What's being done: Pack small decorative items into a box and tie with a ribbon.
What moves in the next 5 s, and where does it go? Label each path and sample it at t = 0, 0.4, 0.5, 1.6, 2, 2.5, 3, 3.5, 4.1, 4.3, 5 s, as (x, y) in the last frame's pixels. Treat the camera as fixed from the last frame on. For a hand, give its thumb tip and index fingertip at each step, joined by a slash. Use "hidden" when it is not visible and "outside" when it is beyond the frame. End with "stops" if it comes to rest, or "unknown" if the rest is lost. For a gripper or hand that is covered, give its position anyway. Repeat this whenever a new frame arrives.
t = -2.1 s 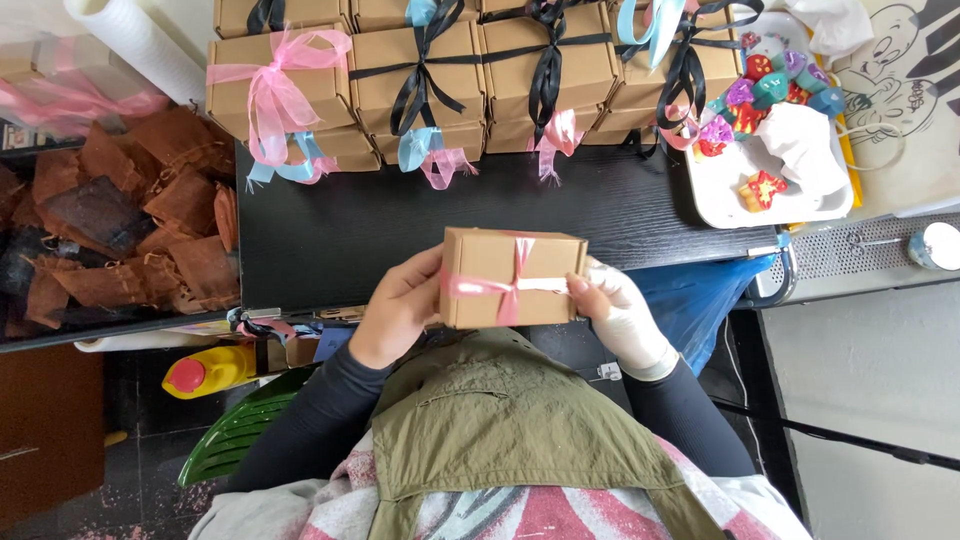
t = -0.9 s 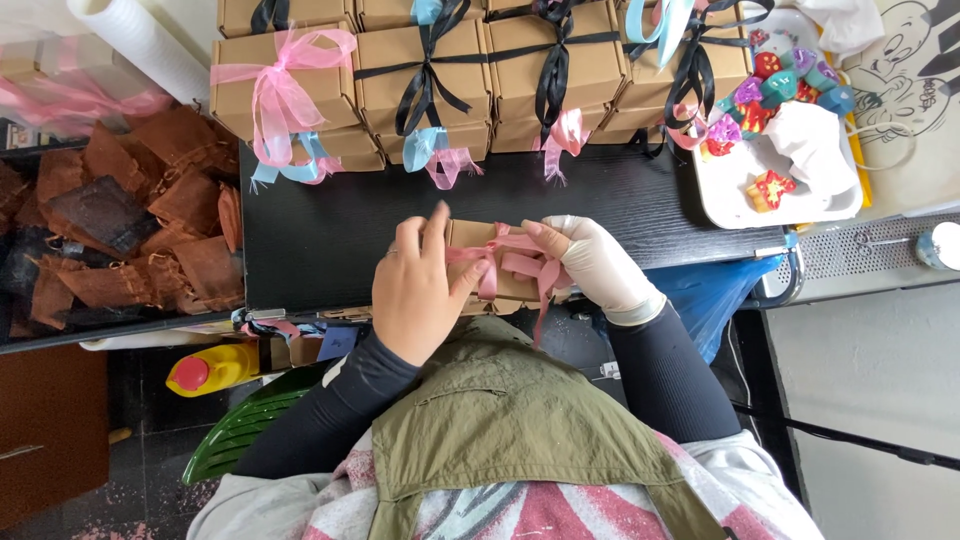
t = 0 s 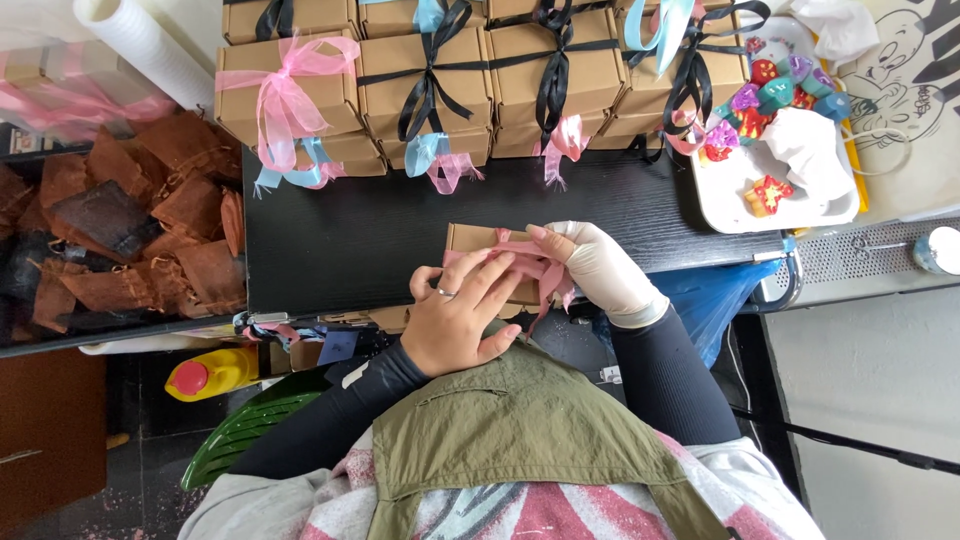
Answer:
pink satin ribbon: (518, 255) (496, 254) (492, 255) (495, 253) (502, 252) (503, 247) (498, 241) (496, 246) (510, 248) (507, 249) (506, 239)
left hand: (518, 327)/(514, 278) (451, 245)/(449, 208) (440, 232)/(441, 203) (462, 213)/(438, 195) (488, 250)/(480, 240) (483, 222)/(476, 173) (461, 211)/(440, 208) (467, 229)/(472, 232) (515, 273)/(502, 255) (513, 261)/(493, 258) (504, 254)/(498, 250)
right hand: (539, 229)/(526, 253) (534, 230)/(511, 252) (532, 230)/(516, 260) (544, 235)/(514, 251) (546, 235)/(509, 244) (544, 239)/(513, 243) (546, 250)/(519, 252) (552, 247)/(520, 244) (543, 241)/(513, 245) (549, 249)/(572, 263) (516, 281)/(521, 245)

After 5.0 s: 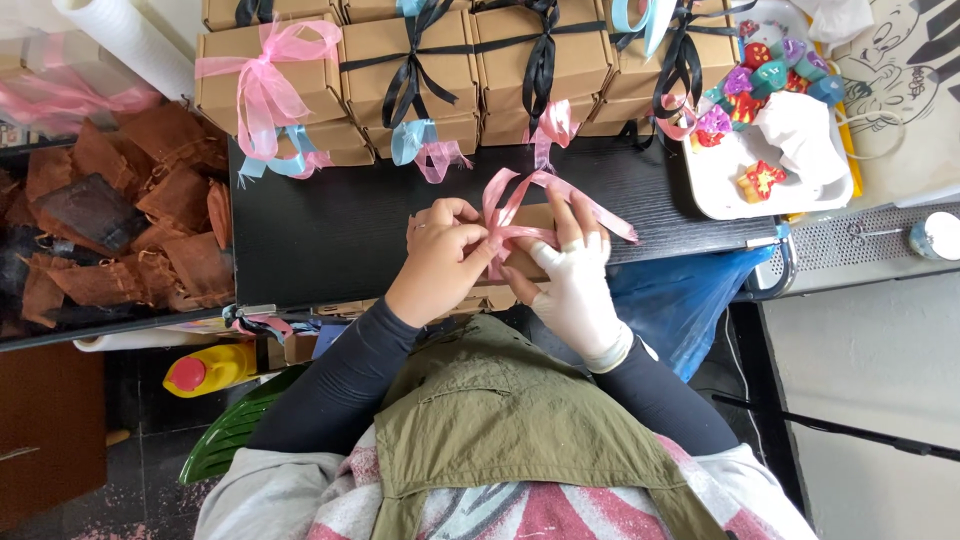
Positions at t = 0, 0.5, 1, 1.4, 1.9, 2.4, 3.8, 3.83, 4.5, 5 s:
pink satin ribbon: (501, 233) (498, 237) (505, 231) (499, 239) (496, 240) (495, 239) (479, 237) (479, 236) (482, 239) (477, 244)
left hand: (500, 248)/(493, 244) (497, 240)/(485, 242) (497, 270)/(486, 181) (477, 254)/(440, 244) (474, 256)/(446, 263) (462, 249)/(438, 260) (478, 258)/(437, 250) (476, 258)/(438, 250) (436, 244)/(439, 283) (461, 261)/(466, 253)
right hand: (512, 275)/(516, 239) (561, 348)/(570, 332) (541, 302)/(565, 296) (532, 249)/(545, 217) (514, 252)/(526, 220) (533, 234)/(542, 223) (521, 253)/(498, 235) (521, 254)/(498, 235) (519, 259)/(495, 241) (521, 262)/(494, 242)

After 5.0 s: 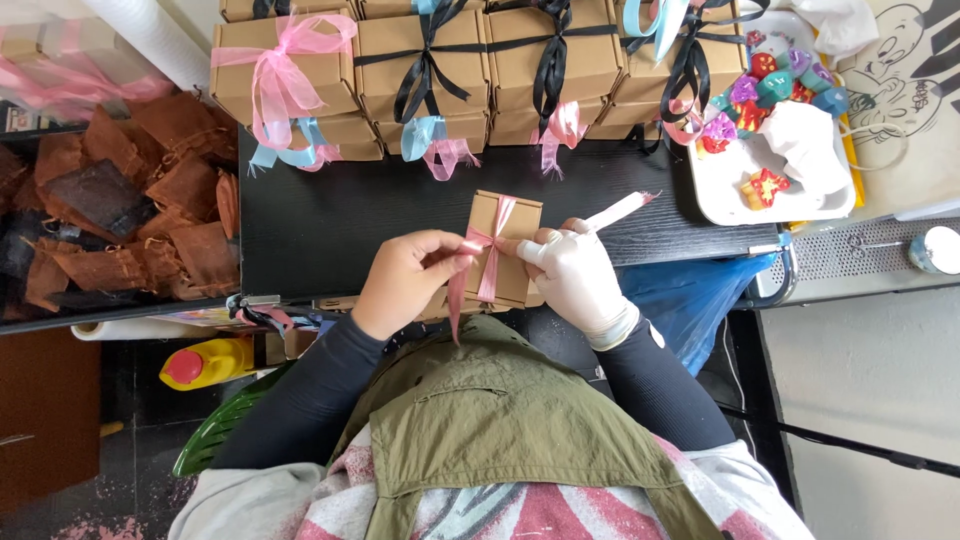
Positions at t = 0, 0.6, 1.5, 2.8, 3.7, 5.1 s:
small brown cardboard box: (499, 247) (503, 246) (508, 255) (506, 258) (509, 274) (517, 253)
pink satin ribbon: (486, 245) (500, 240) (514, 254) (513, 252) (515, 264) (513, 250)
left hand: (470, 261)/(475, 253) (502, 245)/(507, 232) (501, 257)/(522, 238) (506, 254)/(518, 236) (511, 261)/(520, 257) (447, 266)/(428, 264)
right hand: (529, 264)/(503, 244) (536, 262)/(520, 248) (560, 249)/(556, 261) (523, 277)/(537, 254) (512, 264)/(544, 247) (548, 233)/(563, 235)

